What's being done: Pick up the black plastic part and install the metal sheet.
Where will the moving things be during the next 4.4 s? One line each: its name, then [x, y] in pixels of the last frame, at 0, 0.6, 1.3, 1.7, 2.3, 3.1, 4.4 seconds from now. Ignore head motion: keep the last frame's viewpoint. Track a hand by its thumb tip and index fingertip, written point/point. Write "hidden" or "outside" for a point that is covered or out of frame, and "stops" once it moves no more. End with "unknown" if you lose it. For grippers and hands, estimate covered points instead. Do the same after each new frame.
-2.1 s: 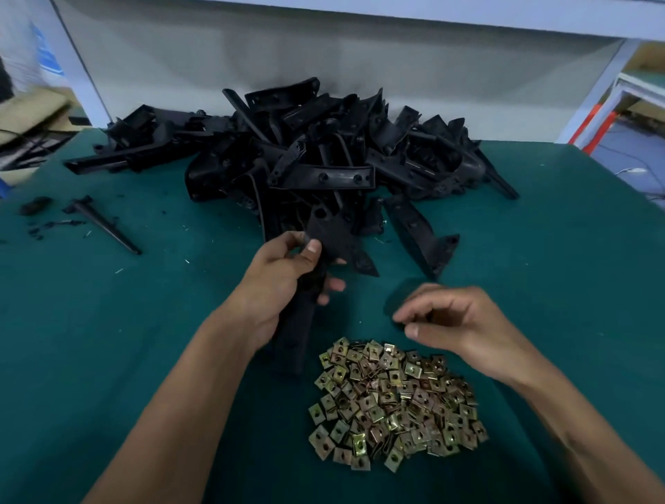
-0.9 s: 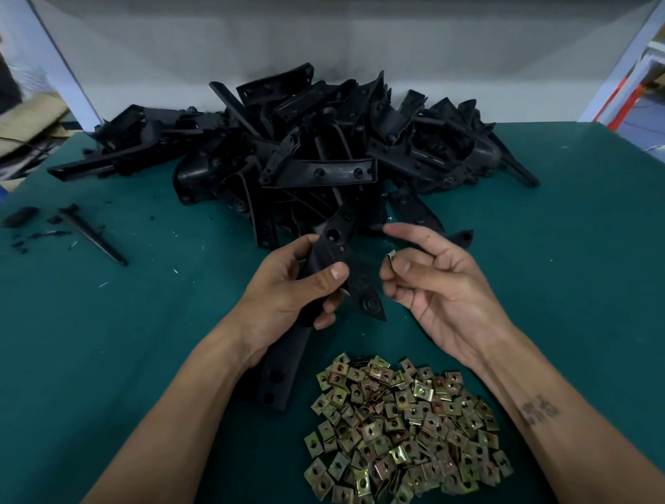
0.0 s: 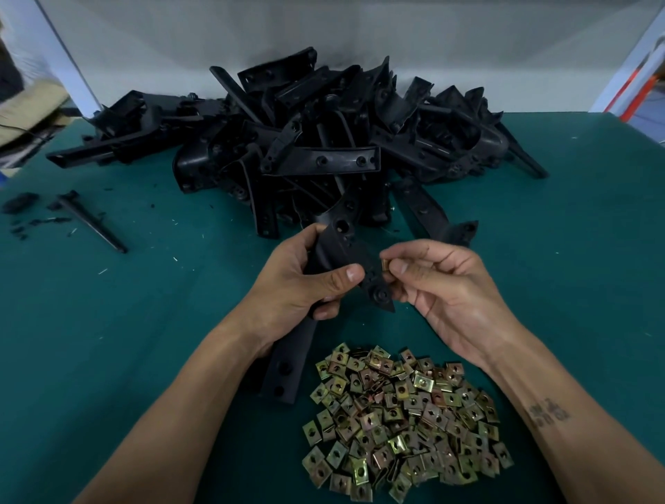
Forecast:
black plastic bracket: [313, 296] [314, 297] [312, 294] [310, 292] [311, 294] [307, 297] [321, 310]
brass-colored metal clip: [386, 265] [379, 269] [370, 268] [375, 264] [377, 272] [364, 273] [382, 303]
left hand: [361, 270]/[348, 251] [361, 272]/[353, 250] [357, 267]/[349, 250] [360, 263]/[348, 249] [350, 248]/[348, 254] [343, 249]/[345, 251] [359, 267]/[366, 270]
right hand: [395, 270]/[382, 258] [387, 275]/[380, 261] [383, 275]/[378, 266] [366, 296]/[381, 279] [357, 293]/[385, 296] [350, 293]/[373, 289] [405, 273]/[402, 252]

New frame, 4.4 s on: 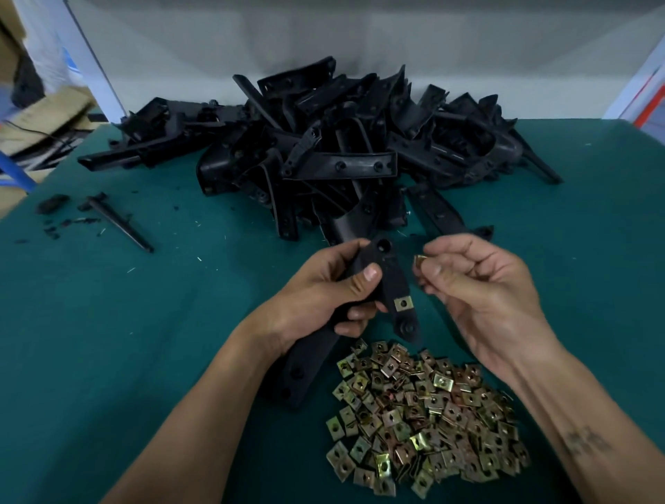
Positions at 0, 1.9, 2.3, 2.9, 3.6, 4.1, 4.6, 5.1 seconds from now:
black plastic bracket: [343, 310] outside hidden hidden hidden hidden hidden hidden
black plastic bracket: [443, 216] [443, 216] [443, 216] [443, 216] [458, 249] [352, 197] [297, 272] [308, 282]
right hand: [428, 274]/[423, 254] outside unknown

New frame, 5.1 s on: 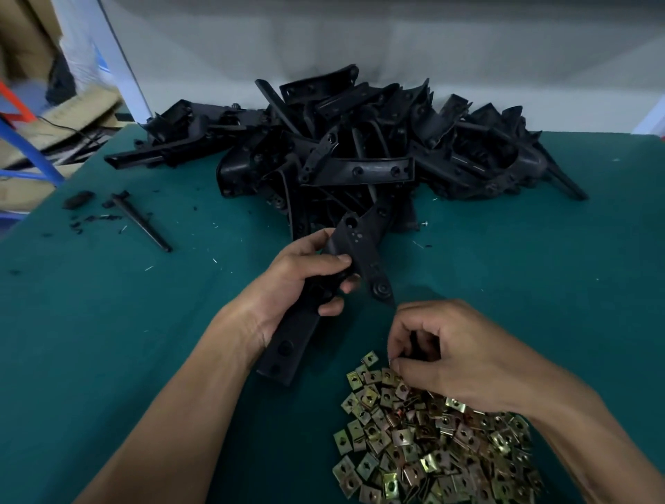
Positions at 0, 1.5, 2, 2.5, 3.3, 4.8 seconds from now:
black plastic bracket: [322, 291] [336, 295] [329, 292] [328, 287] [329, 291] [337, 294]
brass-colored metal clip: [393, 364] [401, 281] [395, 272] [397, 275] [383, 273] [392, 288]
left hand: [355, 263]/[361, 240] [382, 276]/[376, 257] [378, 270]/[367, 258] [382, 271]/[373, 256] [374, 269]/[368, 257] [363, 243]/[371, 265]
right hand: [392, 365]/[397, 365] [409, 275]/[405, 273] [399, 301]/[399, 268] [378, 303]/[399, 295] [384, 302]/[378, 273] [436, 269]/[433, 287]

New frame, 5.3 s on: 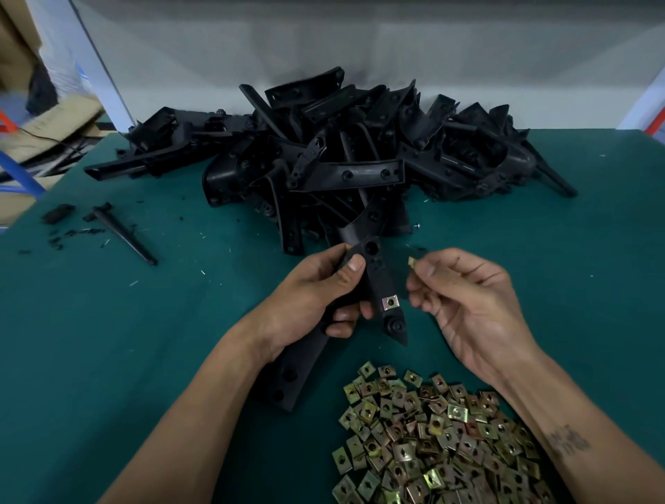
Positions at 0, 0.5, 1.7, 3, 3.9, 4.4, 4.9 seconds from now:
black plastic bracket: [335, 310] [334, 313] [336, 313] [332, 311] outside outside hidden
brass-colored metal clip: [390, 302] [390, 304] [392, 307] [387, 302] hidden outside hidden
brass-colored metal clip: [412, 263] [410, 283] [401, 268] [374, 262] hidden outside hidden
left hand: [363, 260]/[371, 274] [363, 261]/[374, 274] [375, 285]/[378, 279] [371, 279]/[377, 272] unknown
right hand: [418, 275]/[415, 273] [406, 289]/[405, 269] [408, 269]/[401, 258] [416, 272]/[385, 266] outside unknown

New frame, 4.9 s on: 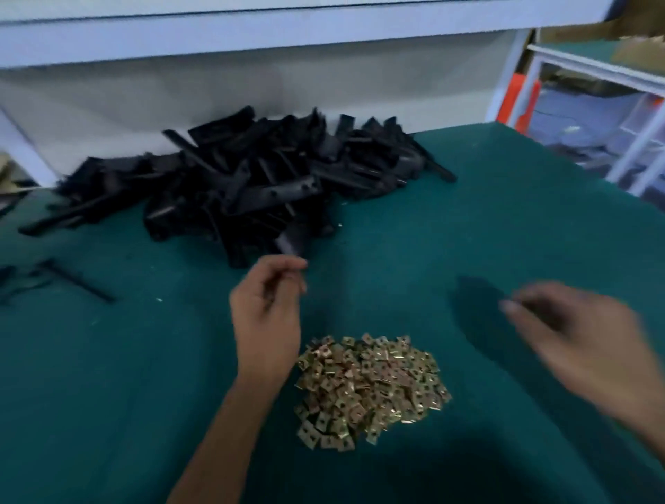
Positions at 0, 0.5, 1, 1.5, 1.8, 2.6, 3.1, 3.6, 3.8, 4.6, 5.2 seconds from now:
black plastic bracket: [348, 179] [349, 177] [365, 203] [374, 196] [374, 201] [354, 198] [285, 228] [256, 251] [268, 291] [269, 300] [277, 299]
brass-colored metal clip: hidden hidden hidden hidden hidden hidden hidden hidden [343, 340] [336, 261] [327, 269]
left hand: [287, 273]/[304, 269] [266, 280]/[281, 277] [272, 282]/[286, 279] [272, 282]/[286, 279] [273, 281]/[287, 279] [274, 281]/[289, 279] [263, 226]/[285, 224] [247, 223]/[248, 263] [270, 261]/[276, 261] [297, 269]/[291, 263] [309, 274]/[302, 261]
right hand: [494, 301]/[492, 314] [375, 197]/[372, 185] [399, 210]/[391, 189] [393, 199]/[397, 182] [407, 199]/[403, 187] [364, 179]/[369, 181] [318, 220]/[331, 220] [334, 305]/[332, 303] [343, 345]/[338, 337] [341, 268]/[328, 253] [332, 272]/[329, 262]

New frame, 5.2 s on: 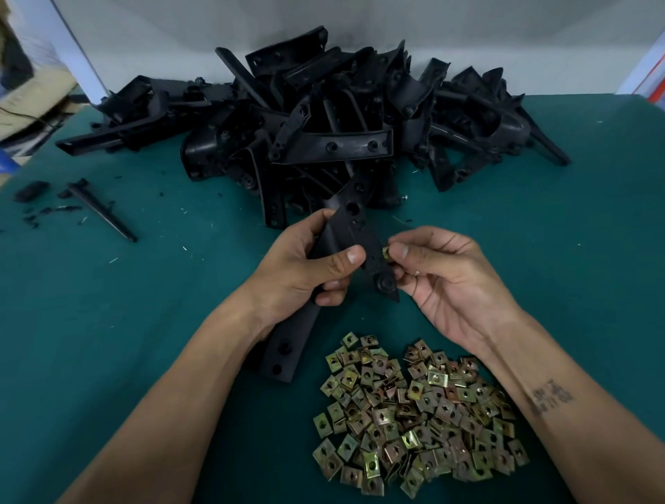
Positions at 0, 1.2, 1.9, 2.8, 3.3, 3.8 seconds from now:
brass-colored metal clip: [388, 253] [393, 254] [383, 255] [379, 253] [370, 254] [368, 248]
left hand: [362, 254]/[356, 236] [361, 252]/[354, 231] [358, 251]/[356, 233] [360, 244]/[355, 233] [355, 246]/[352, 235] [349, 239]/[350, 232]
right hand: [394, 258]/[392, 245] [394, 253]/[402, 249] [390, 260]/[390, 252] [360, 276]/[391, 286] [357, 275]/[390, 278] [368, 294]/[378, 301]

